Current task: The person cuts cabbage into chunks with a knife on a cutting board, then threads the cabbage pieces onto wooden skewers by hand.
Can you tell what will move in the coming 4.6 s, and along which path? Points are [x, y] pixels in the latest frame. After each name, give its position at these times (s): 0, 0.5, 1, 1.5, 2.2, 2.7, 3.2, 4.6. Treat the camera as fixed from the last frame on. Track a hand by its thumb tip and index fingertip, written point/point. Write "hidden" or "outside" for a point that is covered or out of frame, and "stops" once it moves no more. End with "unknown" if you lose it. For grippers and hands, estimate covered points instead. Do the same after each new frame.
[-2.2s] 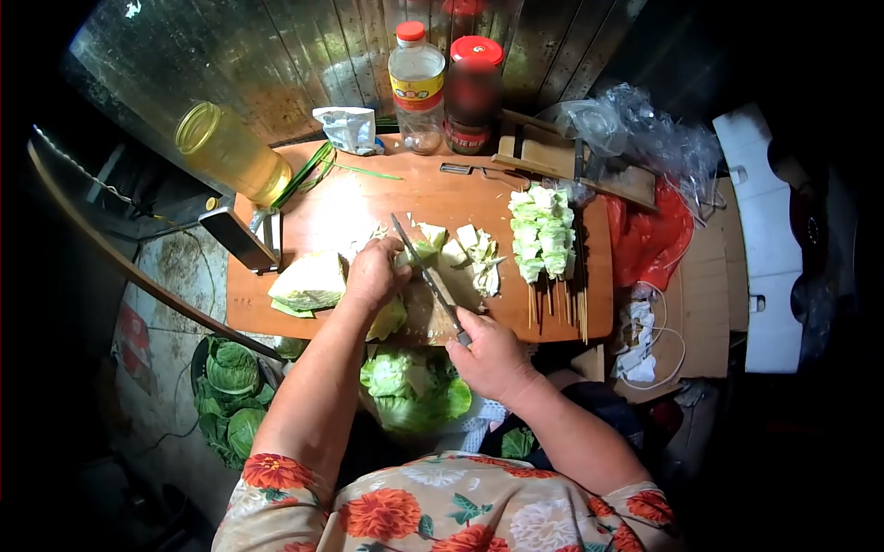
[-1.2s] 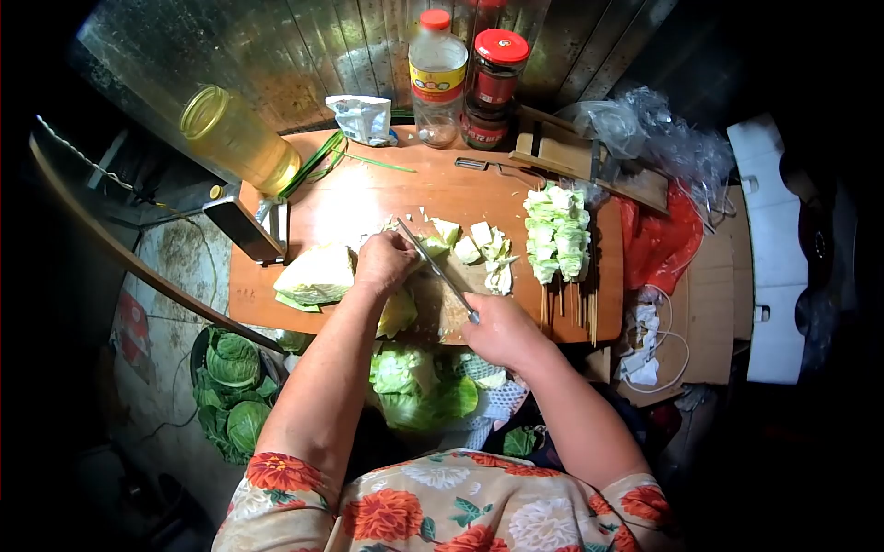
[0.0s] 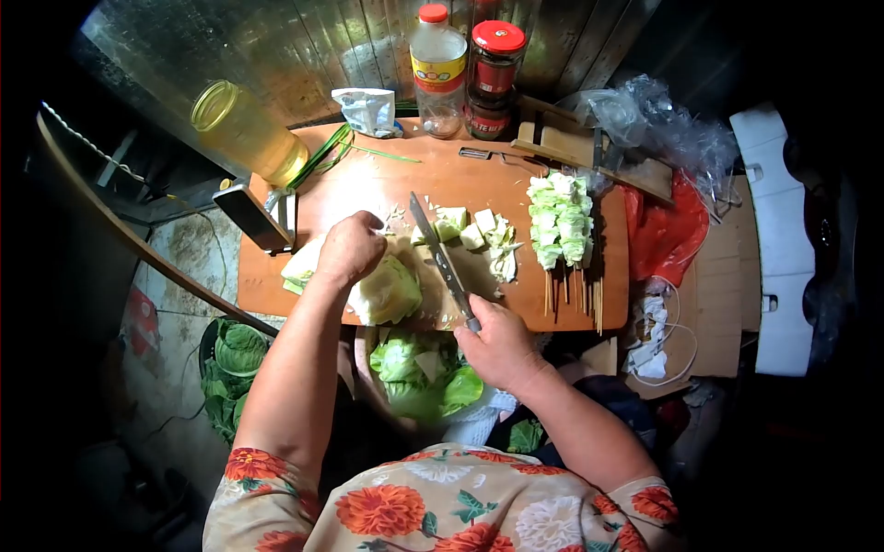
cleaver with wooden handle: [443, 261] [400, 308] [401, 310] [395, 294] [395, 286] [390, 285] [394, 283] [481, 289]
cabbage wedge: [387, 291] [396, 297] [396, 292] [392, 287] [386, 293] [392, 287] [386, 292] [371, 304]
left hand: [381, 238]/[376, 231] [378, 297]/[361, 277] [384, 291]/[363, 271] [385, 288]/[366, 267] [365, 293]/[349, 272] [384, 282]/[371, 265] [369, 289]/[366, 268] [439, 285]/[434, 266]
right hand: [460, 329]/[464, 304] [446, 376]/[445, 341] [446, 378]/[448, 342] [435, 363]/[438, 334] [430, 344]/[434, 314] [419, 346]/[427, 326] [420, 337]/[425, 310] [508, 355]/[514, 329]

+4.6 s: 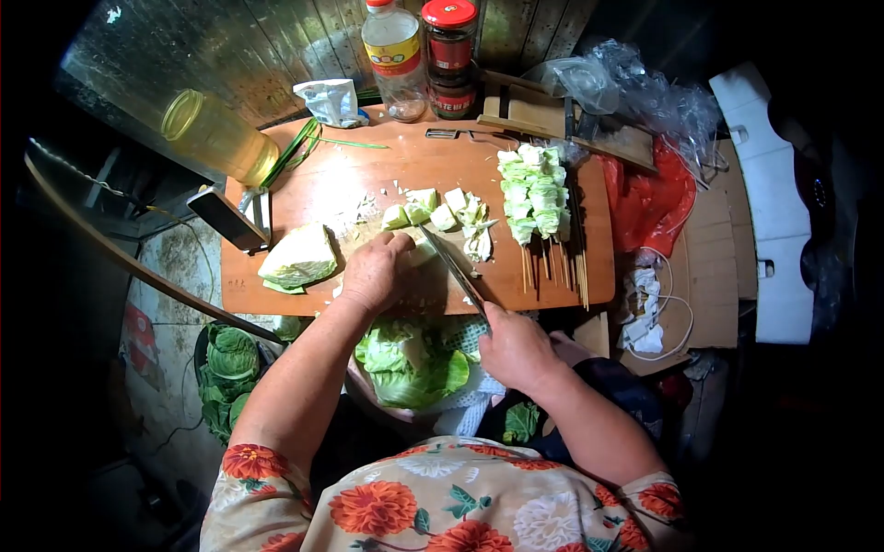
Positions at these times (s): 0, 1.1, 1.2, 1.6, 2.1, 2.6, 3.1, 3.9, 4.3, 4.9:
cleaver with wooden handle: [453, 269] [435, 281] [436, 282] [434, 275] [433, 268] [424, 285] [414, 272] [413, 243] [414, 246] [384, 288]
cabbage wedge: [341, 290] [341, 290] [341, 290] [341, 290] [341, 290] [341, 290] [341, 290] [341, 290] [341, 290] [362, 297]
left hand: [411, 269]/[405, 250] [407, 259]/[403, 251] [413, 261]/[404, 250] [417, 263]/[404, 252] [399, 267]/[400, 257] [395, 266]/[391, 259] [392, 267]/[391, 259] [396, 254]/[400, 234] [384, 262]/[381, 234] [348, 299]/[343, 284]
right hand: [486, 336]/[492, 308] [472, 350]/[477, 315] [473, 350]/[478, 315] [469, 335]/[470, 307] [467, 323]/[467, 295] [465, 346]/[457, 313] [455, 326]/[451, 298] [447, 317]/[443, 287] [451, 322]/[451, 295] [431, 356]/[428, 320]

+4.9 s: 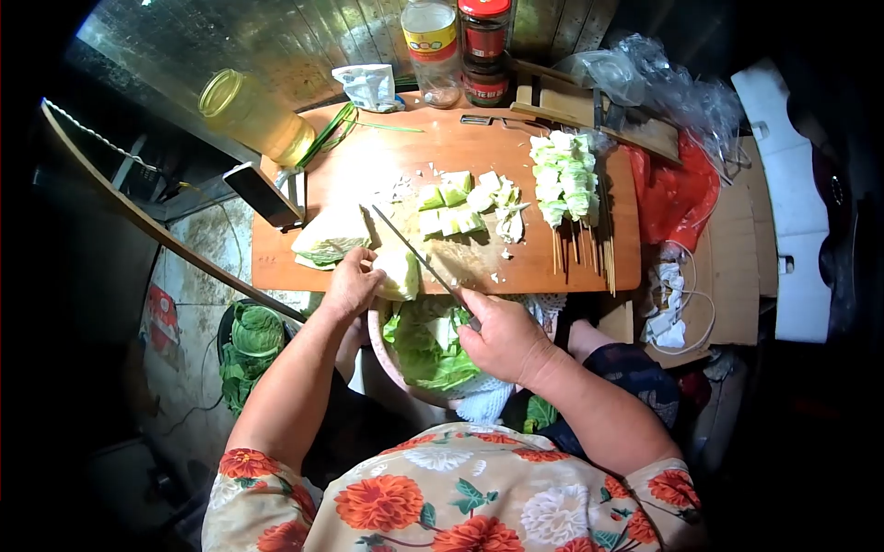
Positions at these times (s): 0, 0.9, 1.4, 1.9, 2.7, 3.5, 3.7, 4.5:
cleaver with wooden handle: [420, 259] [411, 287] [407, 278] [398, 268] [445, 254] [458, 276] [456, 270] [451, 260]
cabbage wedge: [395, 273] [406, 269] [404, 268] [359, 263] stops
cabbage strip: hidden hidden hidden [411, 262] [427, 258] [439, 255] [439, 254] [431, 260]
left hand: [380, 275]/[376, 262] [401, 263]/[390, 265] [399, 267]/[388, 267] [354, 265]/[346, 250] [427, 282]/[422, 269] [435, 280]/[428, 259] [433, 277]/[428, 257] [425, 282]/[417, 265]
right hand: [463, 328]/[462, 293] [459, 348]/[459, 321] [451, 327]/[449, 313] [447, 322]/[444, 299] [480, 324]/[481, 297] [511, 339]/[507, 323] [511, 329]/[505, 316] [499, 312]/[492, 288]

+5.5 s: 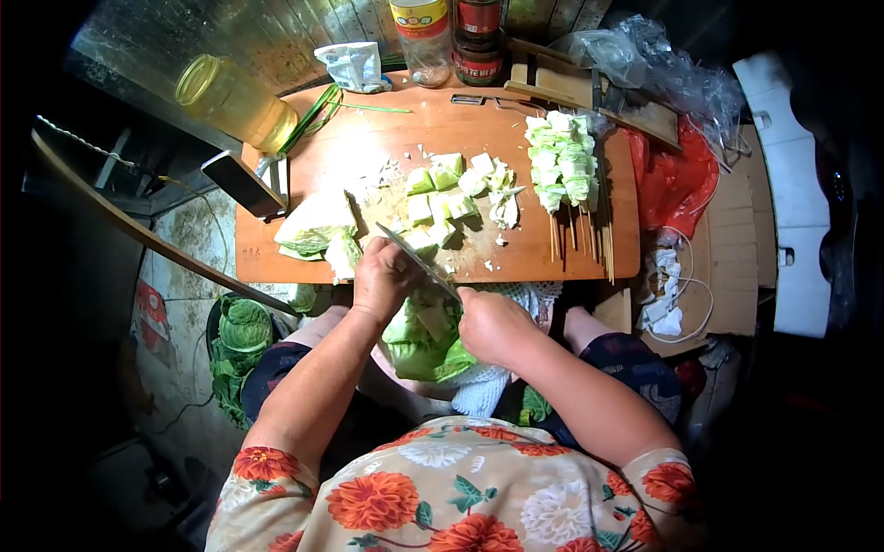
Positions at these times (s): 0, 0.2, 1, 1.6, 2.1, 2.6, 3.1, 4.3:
cleaver with wooden handle: [420, 262] [421, 259] [425, 239] [405, 251] [399, 259] [397, 281] stops
cabbage wedge: [343, 255] [343, 255] [336, 259] [332, 261] [352, 266] [369, 267] [368, 267] [362, 261]
cabbage strip: [412, 246] [412, 244] [391, 228] stops
left hand: [415, 273]/[408, 261] [413, 267]/[405, 253] [358, 239]/[369, 215] [306, 260]/[313, 240] [341, 279]/[336, 254] [370, 271]/[365, 266] [369, 269]/[363, 261] [341, 272]/[344, 254]
right hand: [470, 319]/[469, 293] [468, 317]/[467, 291] [470, 316]/[481, 303] [455, 324]/[461, 306] [453, 331]/[458, 314] [440, 347]/[447, 336] [428, 350]/[437, 343] [437, 334]/[439, 320]

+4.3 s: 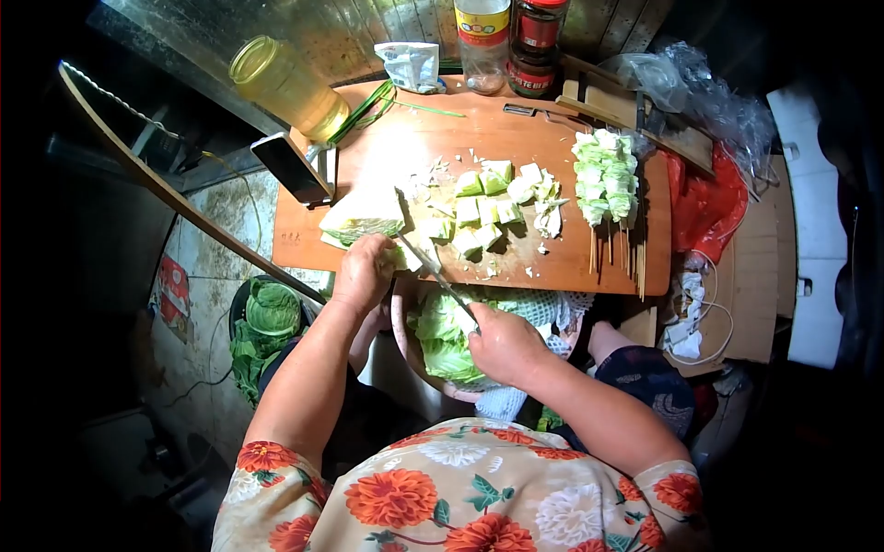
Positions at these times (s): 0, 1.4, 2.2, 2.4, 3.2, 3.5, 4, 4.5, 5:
cleaver with wooden handle: [437, 277] [431, 273] [431, 267] [436, 267] [440, 308] [448, 279] [443, 282] [434, 278] [423, 271]
cabbage wedge: [406, 255] [404, 255] [405, 259] [407, 259] [379, 257] [409, 252] stops
left hand: [384, 265]/[390, 247] [387, 264]/[394, 249] [390, 267]/[393, 252] [388, 266]/[392, 254] [371, 259]/[372, 252] [401, 252]/[401, 254] [399, 251]/[398, 253] [400, 255]/[396, 255] [402, 259]/[395, 254]
right hand: [477, 332]/[479, 320] [483, 336]/[480, 312] [484, 324]/[481, 321] [485, 319]/[480, 316] [511, 350]/[505, 344] [500, 338]/[493, 324] [493, 339]/[490, 329] [484, 338]/[483, 333] [467, 320]/[465, 316]

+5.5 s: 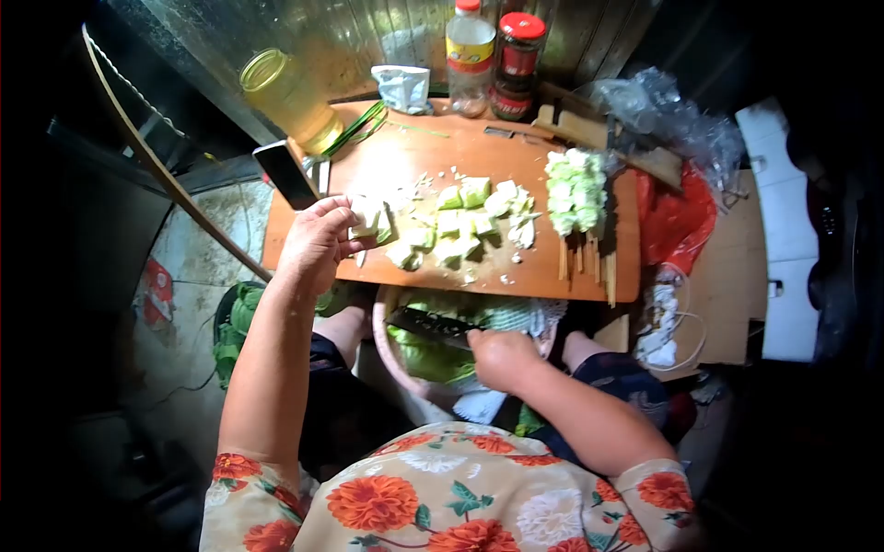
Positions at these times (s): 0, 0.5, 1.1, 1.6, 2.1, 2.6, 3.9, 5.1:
cleaver with wooden handle: [435, 328] [456, 337] stops
square cabbage chunk: [366, 217] [475, 183] [489, 182] [475, 180] [442, 168] [483, 181] [517, 208] [489, 222]
wooden skewer: hidden hidden hidden [550, 254] [485, 234] [501, 236] [512, 188] [478, 200]
left hand: [353, 213]/[357, 204] [473, 186]/[473, 176] [491, 199]/[486, 176] [478, 195]/[474, 173] [443, 182]/[441, 160] [482, 198]/[478, 163] [430, 178]/[431, 160] [424, 251]/[412, 240]
right hand: [481, 359]/[479, 346] [532, 267]/[531, 270] [614, 259]/[619, 264] [552, 275]/[565, 276] [516, 287]/[516, 285] [505, 271]/[510, 276] [529, 239]/[523, 243] [505, 254]/[506, 260]

